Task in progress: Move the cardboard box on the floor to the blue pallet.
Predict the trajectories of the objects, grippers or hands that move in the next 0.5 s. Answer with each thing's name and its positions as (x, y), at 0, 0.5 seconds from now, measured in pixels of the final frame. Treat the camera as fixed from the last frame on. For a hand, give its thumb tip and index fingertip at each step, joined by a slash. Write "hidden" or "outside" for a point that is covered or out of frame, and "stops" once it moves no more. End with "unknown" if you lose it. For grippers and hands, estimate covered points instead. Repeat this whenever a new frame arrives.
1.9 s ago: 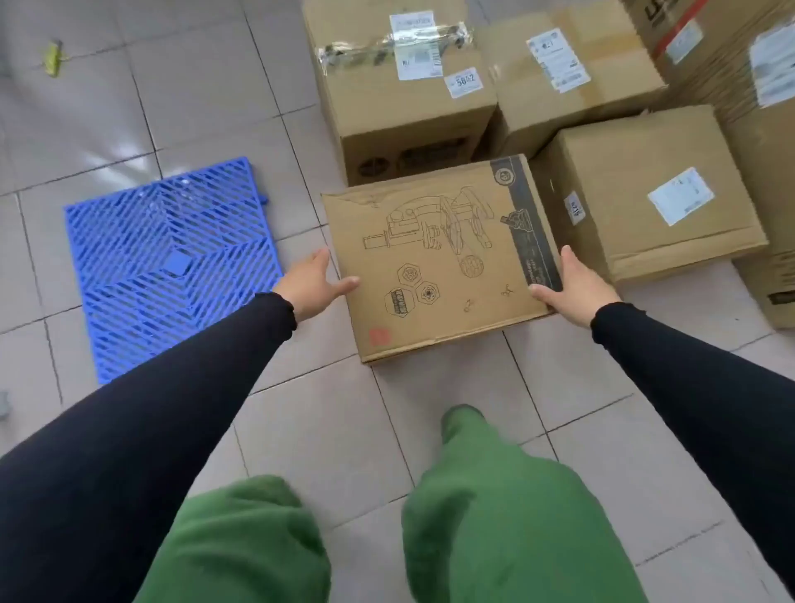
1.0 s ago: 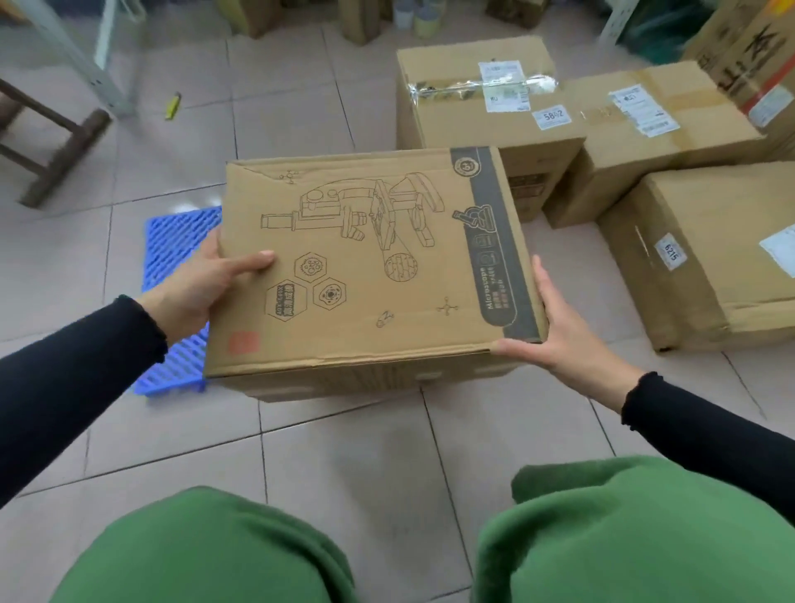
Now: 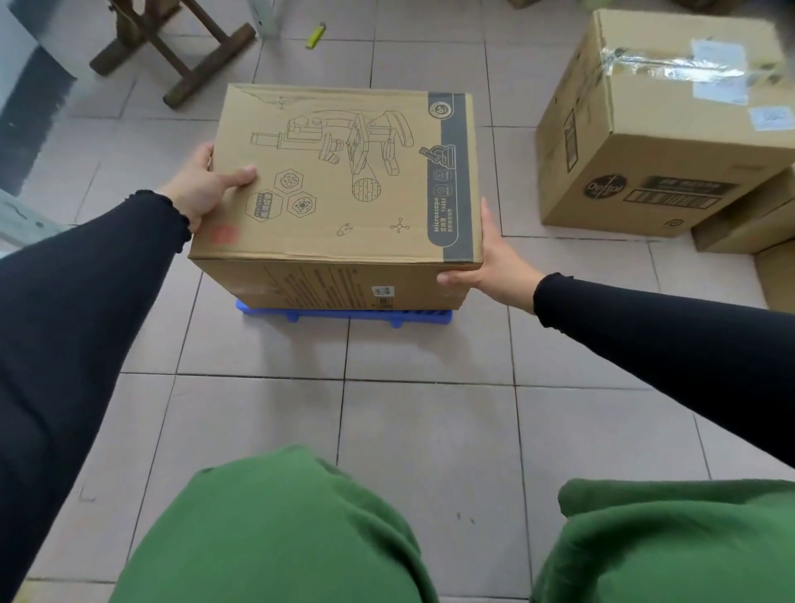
left hand: (258, 173)/(235, 152) (263, 170)/(227, 123)
right hand: (436, 281)/(479, 199) (453, 281)/(483, 199)

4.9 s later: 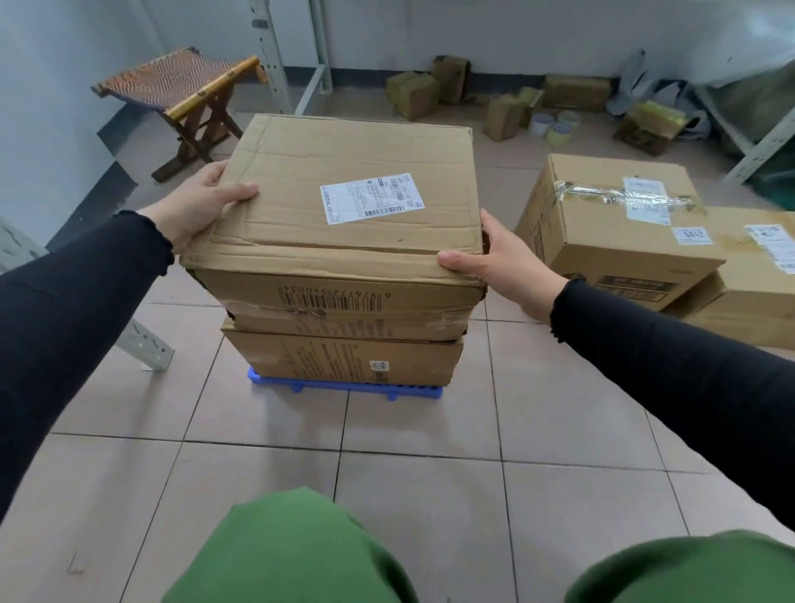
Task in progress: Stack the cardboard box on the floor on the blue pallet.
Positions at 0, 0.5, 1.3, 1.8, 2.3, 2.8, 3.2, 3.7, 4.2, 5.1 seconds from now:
creased cardboard box with white label: (345, 226) (342, 226) (345, 302) stops
cardboard box with crossed brown tape: (745, 276) (745, 276) (745, 276) (745, 276) (760, 277) outside outside outside (339, 124) (339, 145)
left hand: (259, 185)/(241, 168) (267, 187)/(234, 154) (594, 195)/(587, 149) (752, 274)/(739, 241) (753, 285)/(699, 262) (783, 279)/(741, 251) outside outside (111, 6)/(147, 46) (120, 39)/(121, 24)
right hand: (437, 257)/(454, 218) (445, 252)/(484, 206) (714, 278)/(728, 257) outside outside outside outside (775, 49)/outside (490, 202)/(552, 89) (497, 230)/(535, 143)

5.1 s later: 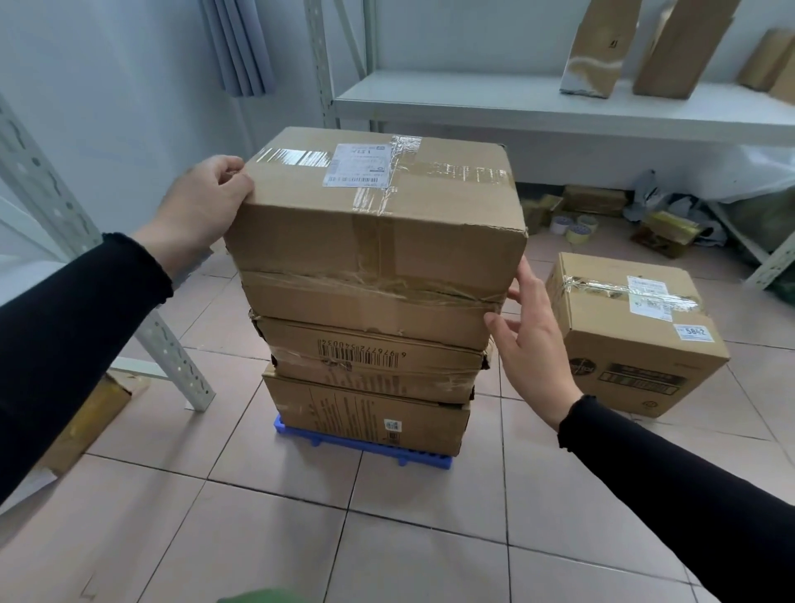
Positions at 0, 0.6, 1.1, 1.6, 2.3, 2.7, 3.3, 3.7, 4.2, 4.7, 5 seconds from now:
cardboard box with crossed brown tape: (379, 236) (373, 275) stops
Dettol cardboard box: (634, 333) (634, 333) (634, 333) (634, 333) (656, 334) (772, 194) outside (366, 28) (367, 49) (377, 51) (377, 54)
left hand: (249, 175)/(249, 164) (476, 157)/(463, 119) (685, 256)/(671, 216) (609, 318)/(582, 292) (624, 307)/(597, 297) (739, 124)/(685, 125) outside outside outside (271, 202)/(262, 166) (272, 202)/(255, 159)
right hand: (492, 311)/(520, 250) (600, 248)/(614, 215) (739, 299)/(759, 261) (718, 374)/(742, 347) (709, 366)/(716, 359) outside outside outside (501, 105)/(552, 17) (466, 218)/(510, 143) (463, 223)/(510, 149)

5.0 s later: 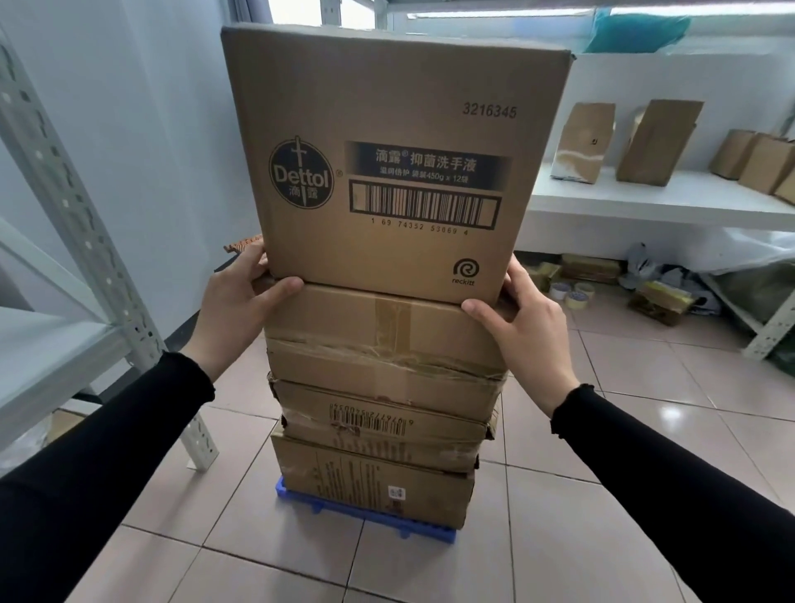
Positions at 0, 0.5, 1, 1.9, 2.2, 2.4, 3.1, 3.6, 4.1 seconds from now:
Dettol cardboard box: (395, 168) (391, 259) stops
left hand: (301, 280)/(290, 244) (299, 280)/(285, 244) (285, 303)/(261, 260) (297, 381)/(296, 367) (298, 386)/(287, 364) (306, 415)/(286, 383) (311, 437)/(304, 413) (307, 434)/(299, 411) (292, 445)/(282, 413)
right hand: (466, 302)/(505, 241) (465, 309)/(505, 250) (476, 333)/(525, 275) (466, 413)/(468, 391) (457, 418)/(473, 385) (447, 459)/(486, 407) (447, 463)/(462, 437) (448, 464)/(464, 438) (467, 468)/(480, 426)

